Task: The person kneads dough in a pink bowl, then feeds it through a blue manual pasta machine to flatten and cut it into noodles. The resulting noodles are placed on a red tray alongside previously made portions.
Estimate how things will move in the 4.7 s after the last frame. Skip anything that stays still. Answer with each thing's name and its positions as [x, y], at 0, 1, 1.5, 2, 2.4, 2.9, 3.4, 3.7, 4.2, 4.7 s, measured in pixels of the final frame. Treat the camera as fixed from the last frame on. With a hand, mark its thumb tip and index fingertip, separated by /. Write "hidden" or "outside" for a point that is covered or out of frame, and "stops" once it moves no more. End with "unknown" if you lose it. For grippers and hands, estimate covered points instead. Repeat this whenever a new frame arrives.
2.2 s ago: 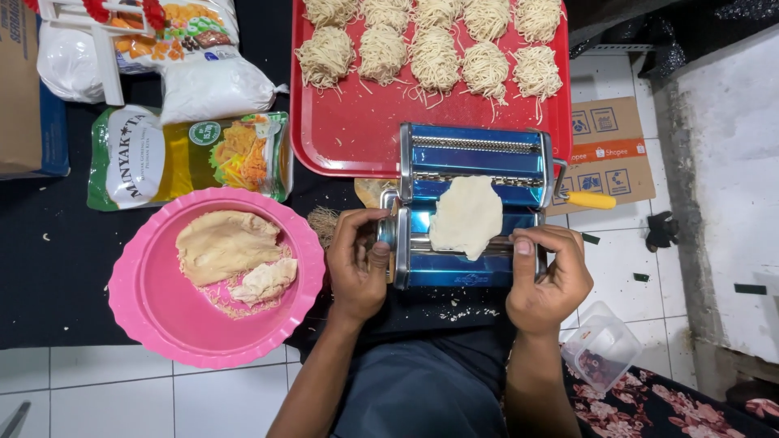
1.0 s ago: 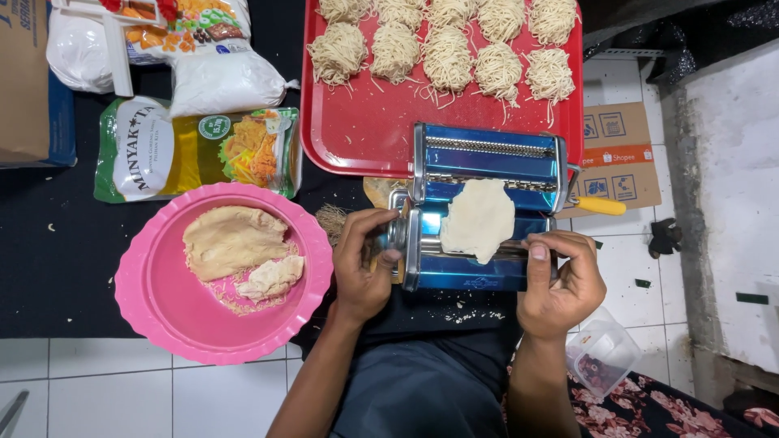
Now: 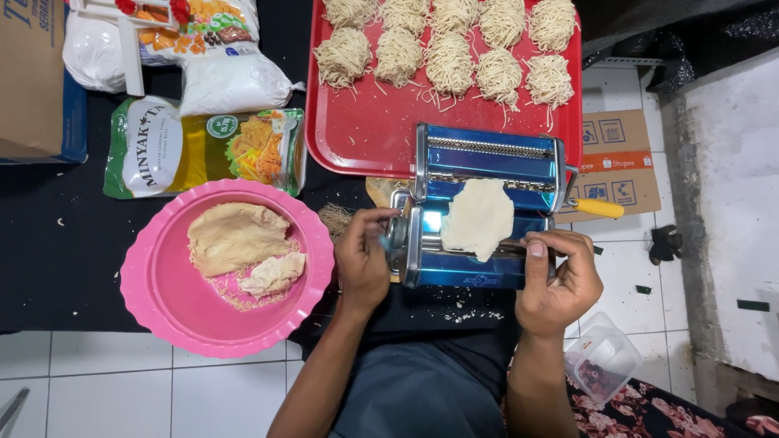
flattened piece of dough: [478, 218] [482, 228] [495, 225] [502, 228] [489, 240] [495, 220] [490, 222] [489, 219] [491, 217] [497, 230]
metal crank with yellow grip: [590, 206] [590, 206] [590, 206] [590, 206] [590, 206] [605, 207] [568, 262] [595, 260] [613, 307] [562, 301]
left hand: [378, 224]/[400, 214] [473, 253]/[472, 207] [482, 248]/[484, 229] [478, 271]/[471, 241] [451, 239]/[474, 238] [505, 241]/[486, 227] [495, 234]/[471, 233] [493, 231]/[474, 227] [494, 230]/[472, 229] [496, 251]/[490, 234]
right hand: [537, 238]/[531, 239] [492, 233]/[511, 225] [493, 242]/[504, 230] [487, 251]/[501, 223] [499, 245]/[498, 243] [571, 167]/[553, 176] [561, 250]/[544, 256] [571, 263]/[550, 268] [553, 262]/[543, 281] [559, 317]/[572, 306]

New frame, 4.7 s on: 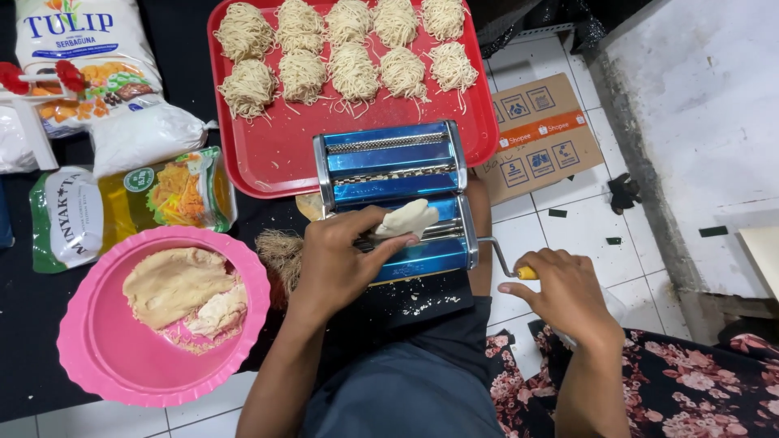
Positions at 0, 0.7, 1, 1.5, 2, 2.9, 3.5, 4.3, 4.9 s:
flattened piece of dough: [408, 220] [409, 217] [410, 220] [405, 226] [405, 230] [408, 236] [402, 237] [411, 290] [417, 332]
metal crank with yellow grip: [517, 271] [560, 171] [503, 194] [518, 270] [585, 277] [506, 241] [569, 189] [582, 301] [518, 214]
left hand: [410, 241]/[399, 226] [416, 233]/[384, 223] [411, 236]/[393, 221] [411, 246]/[392, 220] [417, 245]/[395, 220] [424, 274]/[402, 228] [426, 268]/[399, 235] [391, 285]/[380, 310] [417, 324]/[406, 335]
right hand: [507, 288]/[518, 274] [576, 169]/[564, 168] [509, 205]/[518, 207] [535, 284]/[528, 281] [596, 239]/[610, 271] [516, 254]/[521, 252] [586, 183]/[583, 192] [579, 306]/[586, 283] [524, 245]/[513, 211]

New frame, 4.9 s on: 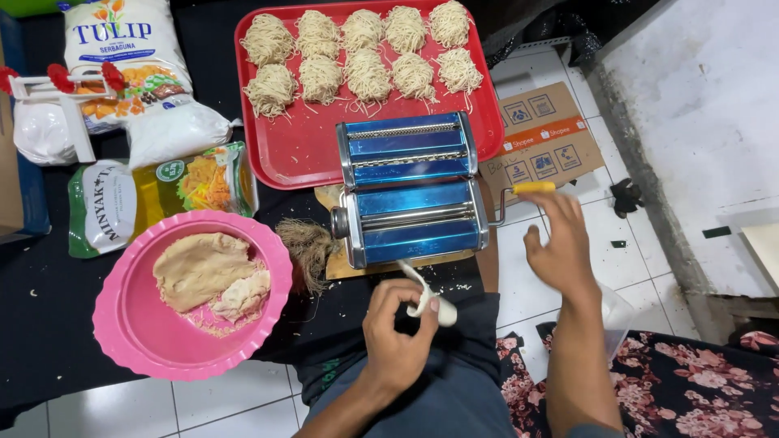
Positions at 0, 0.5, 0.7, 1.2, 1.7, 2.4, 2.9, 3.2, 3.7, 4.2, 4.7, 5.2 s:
flattened piece of dough: [432, 304] [502, 249] [451, 176] [423, 167] [413, 173] [439, 167] [433, 163] [421, 185] [425, 182] [422, 189] [425, 183] [420, 192]
metal crank with yellow grip: [523, 189] [523, 189] [523, 189] [523, 189] [523, 189] [523, 189] [523, 189] [523, 189] [518, 187] [543, 277] [522, 166] [581, 281]
left hand: [431, 297]/[421, 307] [446, 274]/[438, 262] [416, 217]/[401, 211] [336, 221]/[337, 200] [336, 213]/[340, 205] [394, 229]/[357, 171] [423, 205]/[402, 202] [408, 194]/[388, 148] [409, 168]/[422, 152] [416, 175]/[422, 167] [412, 163]/[412, 164] [425, 176]/[422, 171]
right hand: [531, 229]/[520, 197] [515, 242]/[507, 241] [458, 153]/[453, 150] [425, 136]/[414, 134] [419, 133]/[411, 131] [455, 128]/[442, 132] [433, 180]/[432, 130] [417, 187]/[407, 151] [538, 204]/[518, 174] [539, 283]/[548, 289] [549, 166]/[551, 159] [606, 278]/[591, 285]

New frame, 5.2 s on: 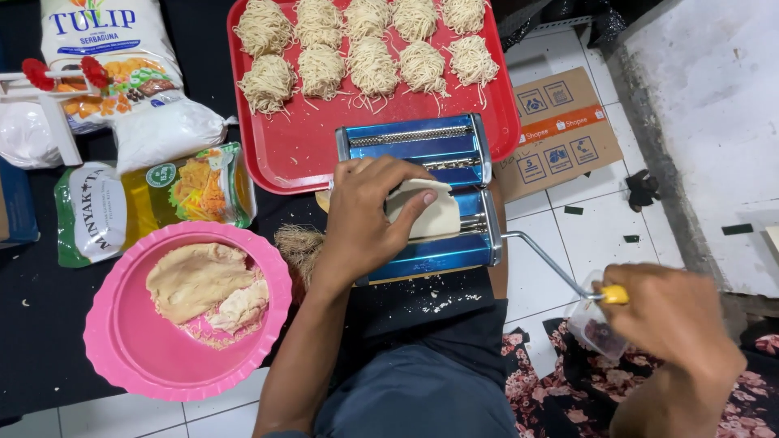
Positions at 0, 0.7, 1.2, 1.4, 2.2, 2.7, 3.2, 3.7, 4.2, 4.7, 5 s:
flattened piece of dough: [428, 209] [431, 224] [432, 229] [432, 231] [420, 277] [440, 327] [478, 266] [463, 205] [447, 231] [419, 242] [452, 241]
metal crank with yellow grip: [596, 294] [532, 259] [560, 161] [522, 208] [582, 168] [540, 208] stops
left hand: [434, 193]/[430, 186] [438, 222]/[434, 209] [452, 234]/[434, 224] [432, 226]/[417, 227] [426, 279]/[389, 308] [459, 344]/[412, 357] [470, 337]/[443, 233] [437, 297]/[450, 264] [418, 277]/[426, 261] [394, 251]/[405, 261] [440, 254]/[444, 240]
right hand: [623, 292]/[606, 296] [539, 276]/[543, 271] [588, 176]/[588, 169] [531, 212]/[532, 214] [598, 170]/[596, 163] [513, 289]/[492, 257] [497, 274]/[483, 246] [495, 157]/[484, 109] [450, 141]/[449, 133] [418, 333]/[395, 286] [460, 247]/[462, 200]

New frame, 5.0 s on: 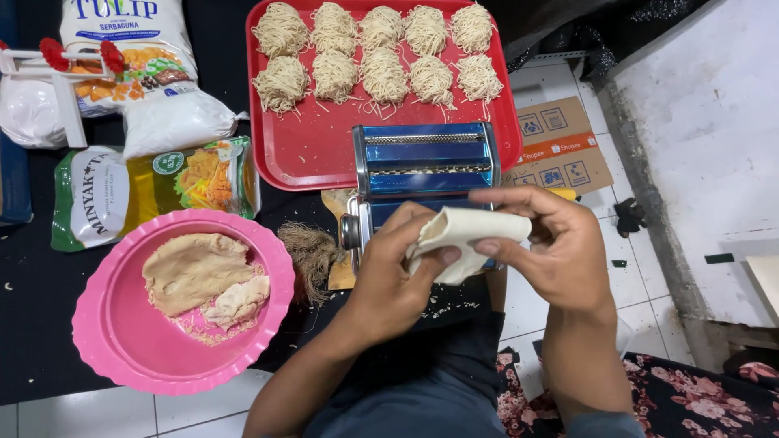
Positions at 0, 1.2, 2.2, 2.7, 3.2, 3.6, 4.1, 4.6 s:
flattened piece of dough: [465, 238] [456, 213] [443, 209] [442, 211] [444, 225] [440, 231] [449, 228] hidden
metal crank with yellow grip: [557, 195] hidden [516, 246] [617, 239] [515, 247] [596, 299] [545, 177] [517, 246]
left hand: [454, 250]/[458, 237] [356, 229]/[350, 213] [437, 208]/[440, 190] [433, 206]/[439, 184] [429, 201]/[442, 194] [423, 204]/[437, 199] [421, 192]/[446, 194] [414, 192]/[441, 198]
right hand: [474, 244]/[477, 199] [462, 211]/[462, 196] [519, 278]/[521, 258] [648, 207]/[637, 222] [535, 251]/[532, 252] [622, 296]/[607, 293] [560, 181]/[563, 178] [526, 248]/[520, 235]

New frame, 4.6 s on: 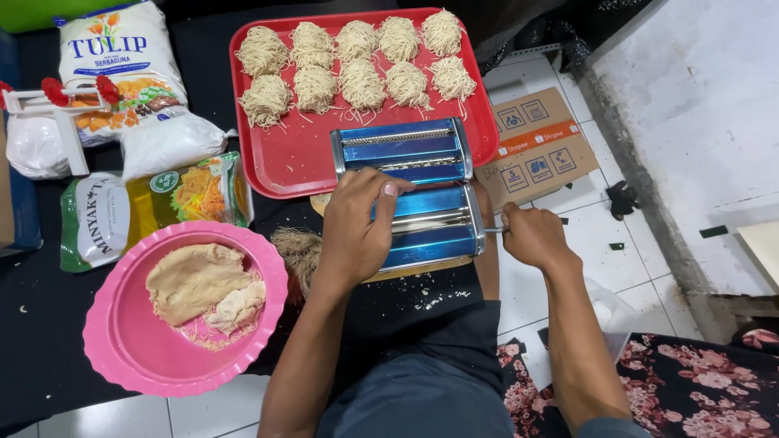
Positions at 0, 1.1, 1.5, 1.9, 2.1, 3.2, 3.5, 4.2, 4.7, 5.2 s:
flattened piece of dough: hidden [417, 274] [429, 277] [433, 171] [422, 177] [404, 177] [404, 177] [402, 177] [400, 175] [394, 186]
metal crank with yellow grip: [499, 229] [506, 212] [515, 231] [515, 231] [515, 231] [510, 214] [515, 213] [518, 259] [546, 153] [549, 281]
left hand: [386, 183]/[415, 187] [394, 279]/[399, 280] [422, 265]/[415, 253] [415, 228]/[399, 194] [405, 208]/[386, 182] [329, 228]/[332, 214] [336, 237]/[338, 214] [401, 236]/[398, 225] [414, 231]/[410, 204] [424, 253]/[420, 209]
right hand: [513, 232]/[507, 221] [510, 228]/[510, 195] [437, 286]/[444, 263] [446, 180]/[446, 160] [432, 189]/[432, 167] [515, 214]/[513, 211] [523, 227]/[520, 224] [503, 268]/[515, 263] [563, 146]/[553, 147] [574, 286]/[556, 283]

